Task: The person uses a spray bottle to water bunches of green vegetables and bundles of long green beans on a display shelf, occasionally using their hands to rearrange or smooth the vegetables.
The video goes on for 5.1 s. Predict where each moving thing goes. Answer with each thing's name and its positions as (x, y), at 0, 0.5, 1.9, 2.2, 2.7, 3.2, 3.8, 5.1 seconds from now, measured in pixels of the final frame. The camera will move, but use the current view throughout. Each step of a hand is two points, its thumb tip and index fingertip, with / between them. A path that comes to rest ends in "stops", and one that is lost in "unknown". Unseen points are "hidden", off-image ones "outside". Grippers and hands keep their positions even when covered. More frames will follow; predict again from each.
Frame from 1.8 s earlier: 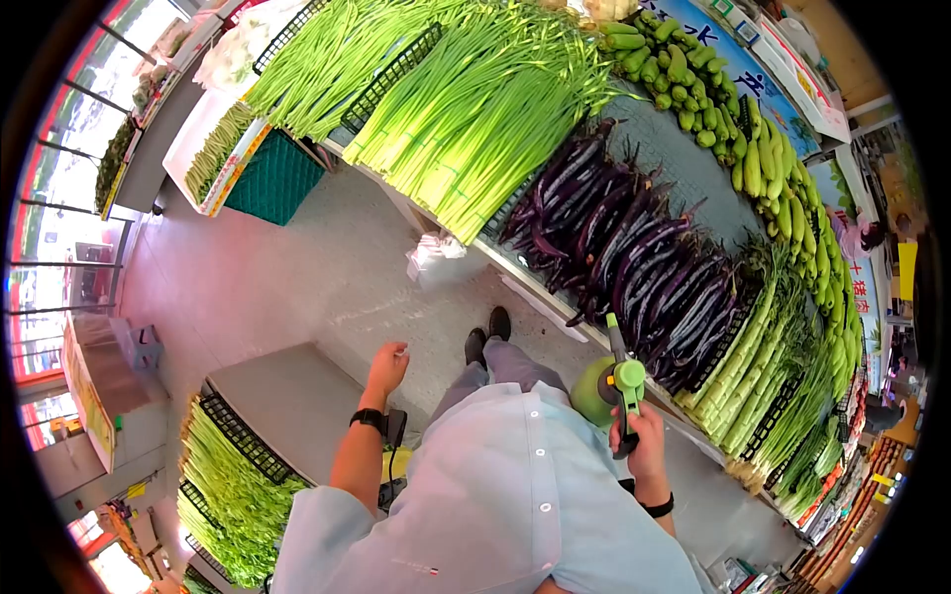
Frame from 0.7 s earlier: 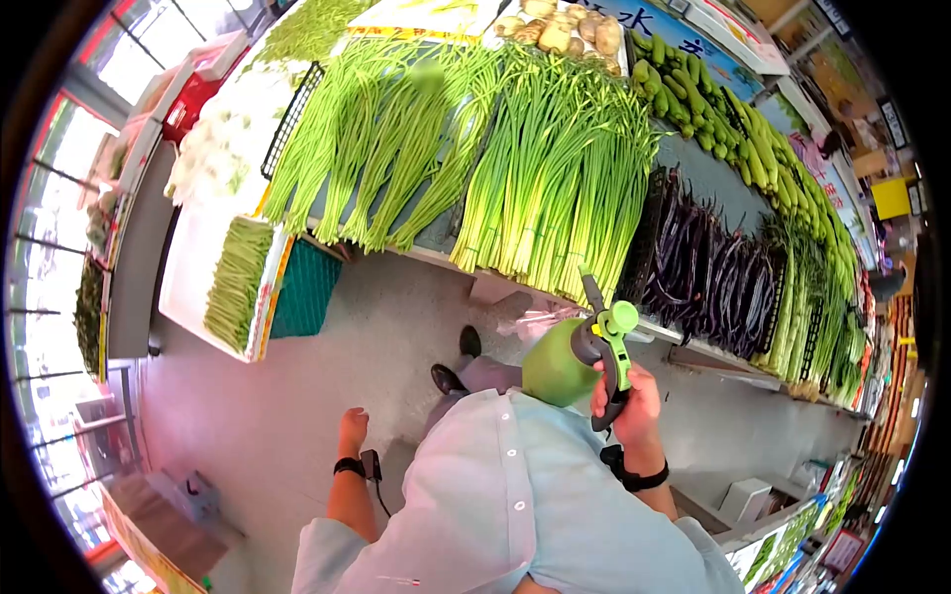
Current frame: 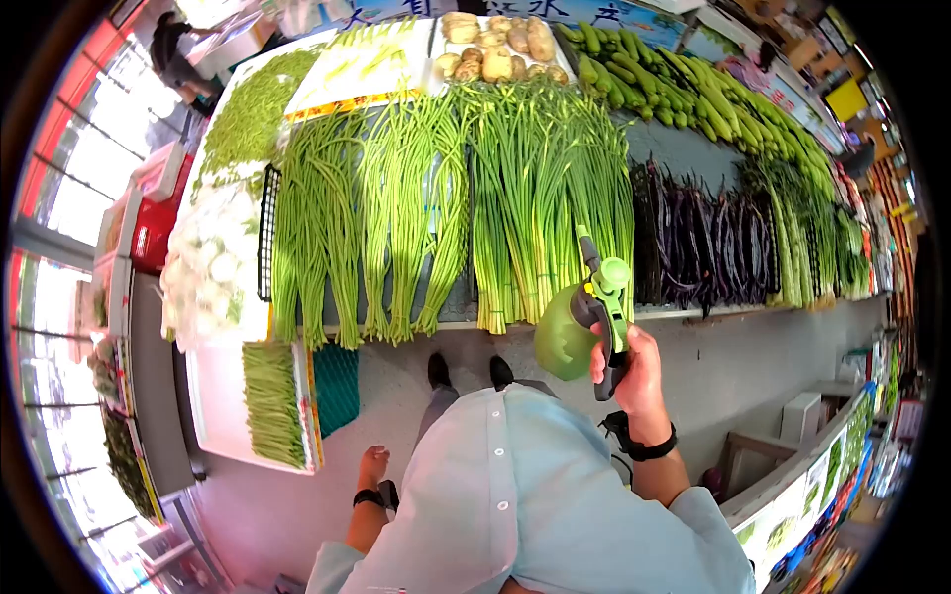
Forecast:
green spray bottle: (575, 325) (553, 372) (609, 399) (630, 396) (629, 323) (534, 262) (575, 219) (545, 233)
left hand: (385, 449)/(383, 446) (347, 394)/(349, 391) (368, 416)/(371, 412) (371, 406)/(371, 400) (369, 413)/(371, 410) (370, 423)/(371, 421) (370, 432)/(370, 429) (373, 449)/(375, 447)
right hand: (626, 331)/(599, 327) (616, 387)/(584, 377) (639, 412)/(618, 413) (665, 405)/(643, 402) (682, 320)/(651, 325) (572, 190)/(548, 216) (596, 147)/(580, 164) (562, 163)/(550, 180)

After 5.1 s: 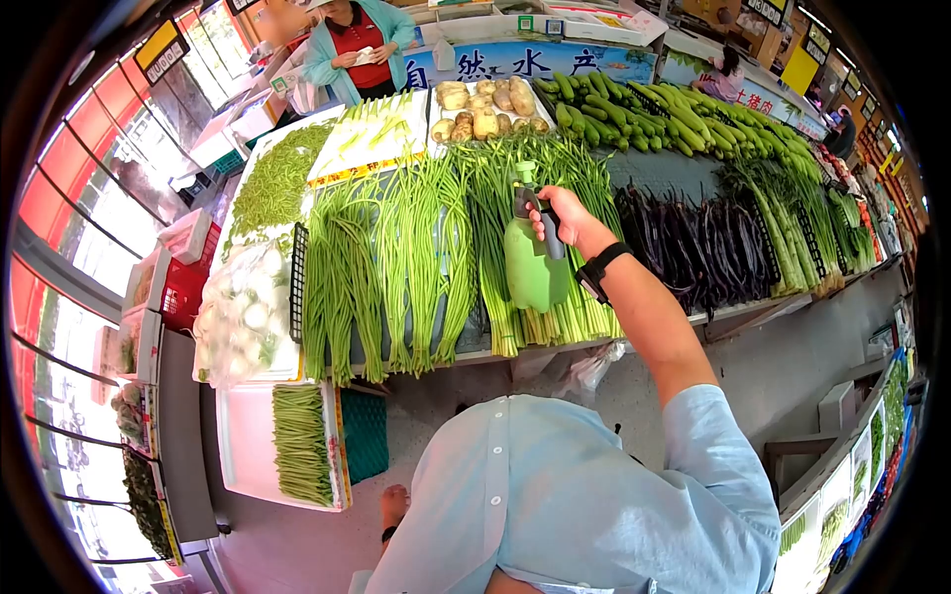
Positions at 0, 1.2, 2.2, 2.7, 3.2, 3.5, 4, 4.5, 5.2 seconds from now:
green spray bottle: (533, 249) (598, 249) (563, 262) (597, 268) (551, 257) (502, 265) (403, 288) (286, 364) (238, 425)
left hand: (400, 485)/(402, 484) (391, 466)/(394, 464) (396, 477)/(399, 478) (395, 462)/(394, 457) (393, 472)/(394, 469) (398, 479)/(396, 476) (393, 484)/(391, 481) (310, 405)/(318, 386) (233, 431)/(236, 436)
right hand: (537, 189)/(530, 204) (613, 190)/(605, 203) (578, 194)/(565, 209) (617, 202)/(603, 224) (565, 203)/(555, 215) (524, 193)/(511, 230) (422, 279)/(426, 273) (303, 386)/(304, 373) (381, 375)/(380, 369)

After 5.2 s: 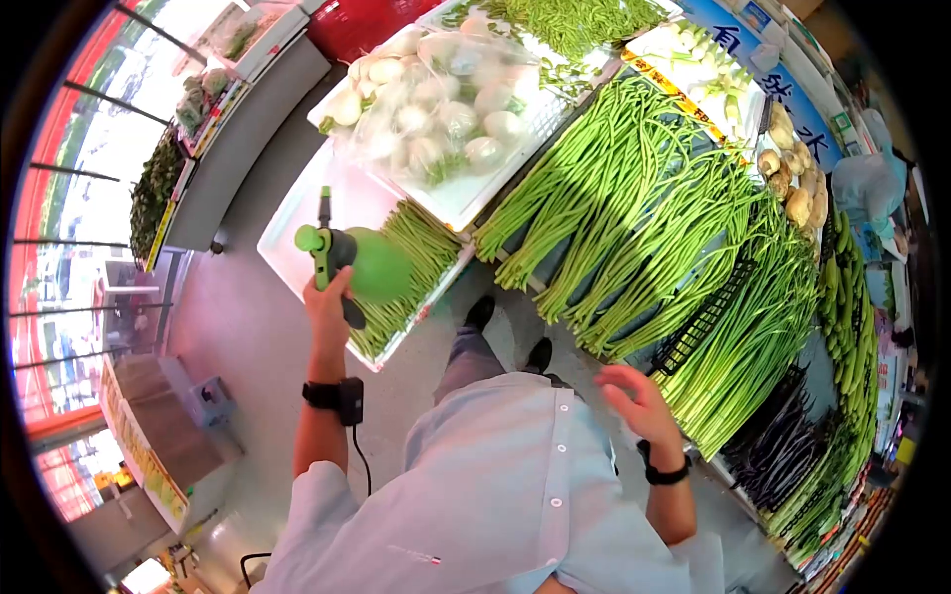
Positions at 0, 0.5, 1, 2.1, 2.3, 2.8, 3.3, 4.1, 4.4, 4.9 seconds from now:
green spray bottle: (361, 263) (317, 213) (322, 212) (359, 227) stops
large bunch of garlic scapes: (743, 327) (743, 327) (743, 327) (752, 359) (754, 356) (755, 363) (756, 359) (752, 352) (760, 353) (751, 352)
left hand: (348, 267)/(347, 273) (305, 212)/(313, 212) (305, 209)/(275, 210) (699, 375)/(663, 346) (695, 379)/(665, 346) (698, 370)/(693, 364) (708, 379)/(698, 357) (698, 391)/(693, 367) (702, 401)/(702, 367) (702, 372)/(688, 359)
right hand: (606, 387)/(604, 371) (608, 406)/(607, 400) (664, 443)/(661, 439) (735, 425)/(723, 422) (735, 425)/(726, 418) (738, 432)/(728, 420) (707, 429)/(723, 411) (732, 406)/(737, 410) (729, 397)/(749, 409) (712, 421)/(731, 408)

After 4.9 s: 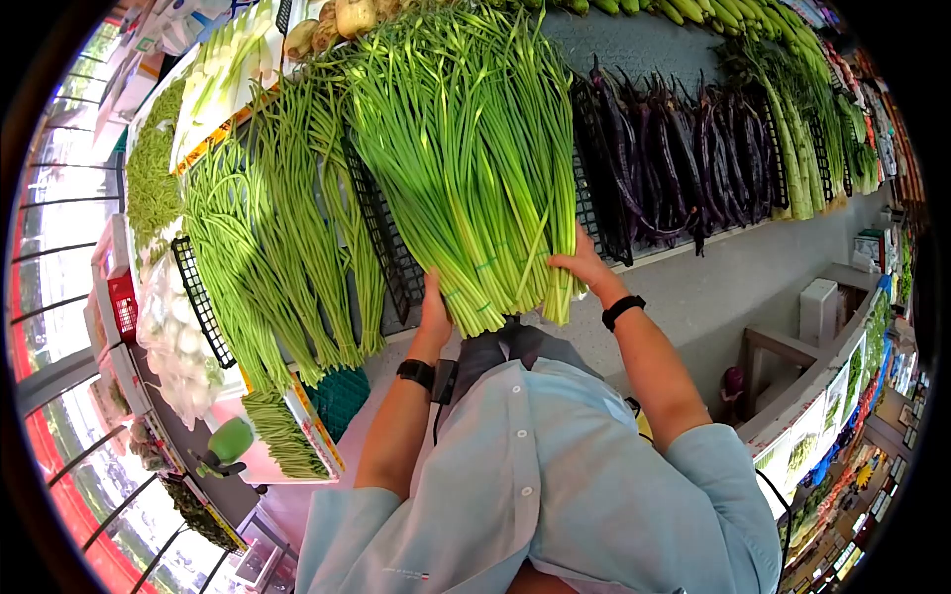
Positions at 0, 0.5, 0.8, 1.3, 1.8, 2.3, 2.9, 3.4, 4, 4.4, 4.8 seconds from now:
large bunch of garlic scapes: (475, 171) (484, 172) (476, 158) (471, 154) (477, 160) (486, 167) (465, 169) (483, 183) (491, 199) stops
banded bundle of garlic scapes: hidden hidden hidden hidden hidden hidden hidden hidden (546, 176) (566, 195) (566, 199)
left hand: (442, 266)/(438, 259) (446, 262)/(439, 250) (436, 260)/(459, 252) (449, 267)/(456, 260) (465, 275)/(466, 264) (477, 259)/(475, 242) (482, 260)/(476, 243) (460, 281)/(422, 266) (570, 340)/(573, 315) (531, 334)/(541, 305) (563, 232)/(571, 241)
right hand: (553, 257)/(568, 211) (545, 234)/(554, 219) (542, 244)/(543, 220) (534, 245)/(537, 224) (525, 248)/(526, 226) (536, 242)/(527, 228) (519, 253)/(524, 226) (551, 253)/(550, 242) (554, 259)/(561, 242) (580, 260)/(567, 248) (571, 257)/(559, 249)

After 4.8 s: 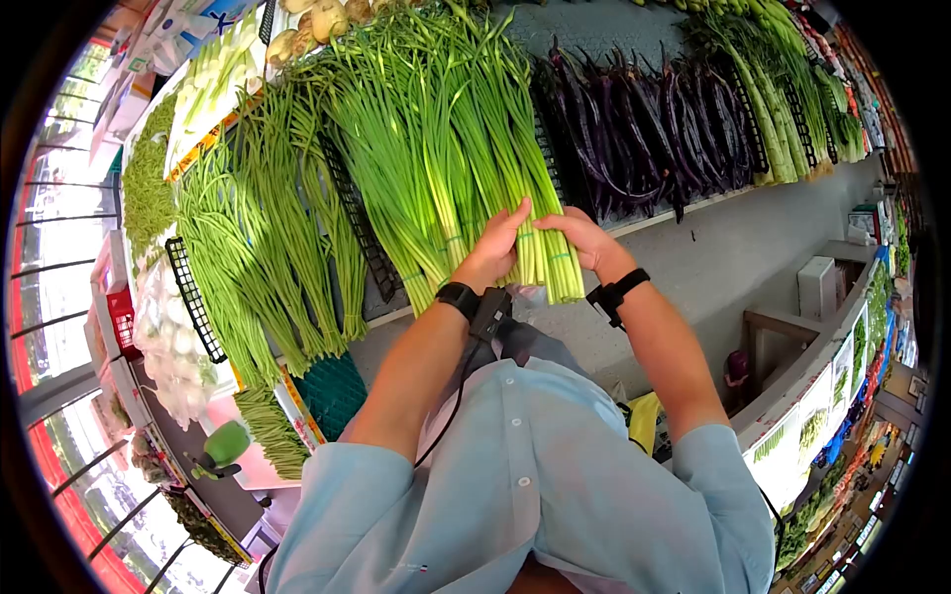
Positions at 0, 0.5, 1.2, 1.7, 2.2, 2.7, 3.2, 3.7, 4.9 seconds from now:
banded bundle of garlic scapes: (528, 163) (520, 164) (516, 174) (515, 168) (530, 154) (587, 175) (609, 174) (570, 237) (515, 140)
left hand: (527, 195)/(539, 207) (536, 217)/(525, 212) (541, 230)/(534, 222) (551, 230)/(537, 210) (577, 253)/(562, 216) (544, 154)/(600, 171) (486, 53)/(558, 48) (490, 45)/(505, 48) (542, 204)/(590, 191)
right hand: (536, 217)/(527, 213) (541, 212)/(538, 208) (535, 210)/(533, 204) (534, 208)/(533, 208) (539, 218)/(535, 218) (630, 248)/(592, 238) (668, 263)/(592, 229) (680, 369)/(609, 354) (560, 239)/(545, 224)

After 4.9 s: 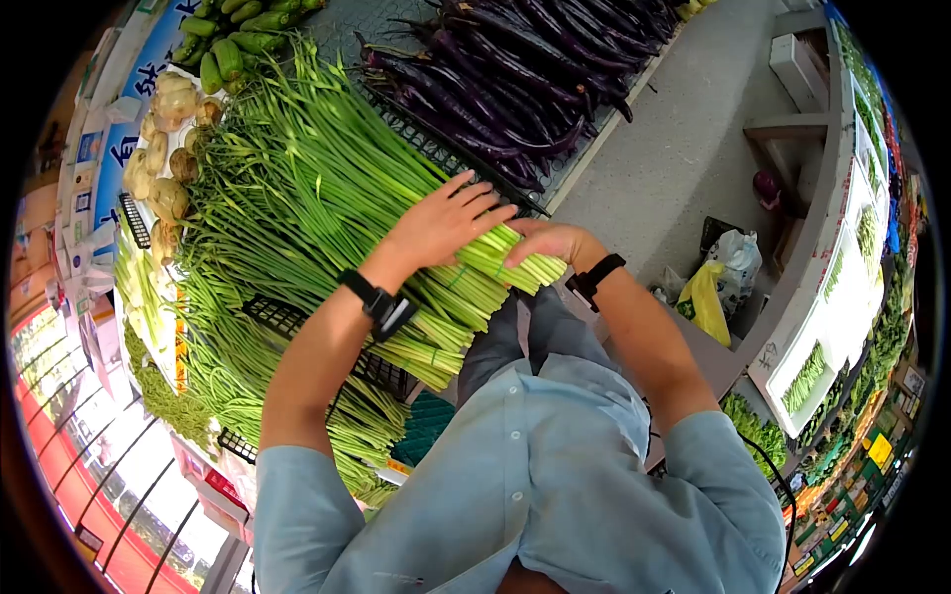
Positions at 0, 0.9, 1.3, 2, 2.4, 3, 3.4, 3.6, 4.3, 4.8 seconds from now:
banded bundle of garlic scapes: (398, 181) (412, 154) (413, 165) (418, 168) (418, 168) hidden hidden hidden hidden hidden
banded bundle of garlic scapes: hidden hidden hidden (401, 226) (378, 238) (353, 263) (329, 253) (321, 269) (393, 208) (391, 214)
left hand: (466, 239)/(504, 197) (471, 192)/(474, 175) (484, 197)/(487, 178) (472, 343)/(453, 316) (446, 376)/(423, 355) (322, 274)/(390, 224) (198, 163)/(243, 124) (164, 139)/(199, 105) (265, 93)/(234, 126) (414, 294)/(399, 260)
right hand: (509, 258)/(488, 242) (521, 251)/(522, 242) (532, 247)/(533, 236) (450, 297)/(468, 245) (446, 299)/(445, 280) (423, 303)/(422, 298) (451, 358)/(437, 310) (529, 392)/(486, 337) (517, 268)/(503, 270) (522, 245)/(503, 261)

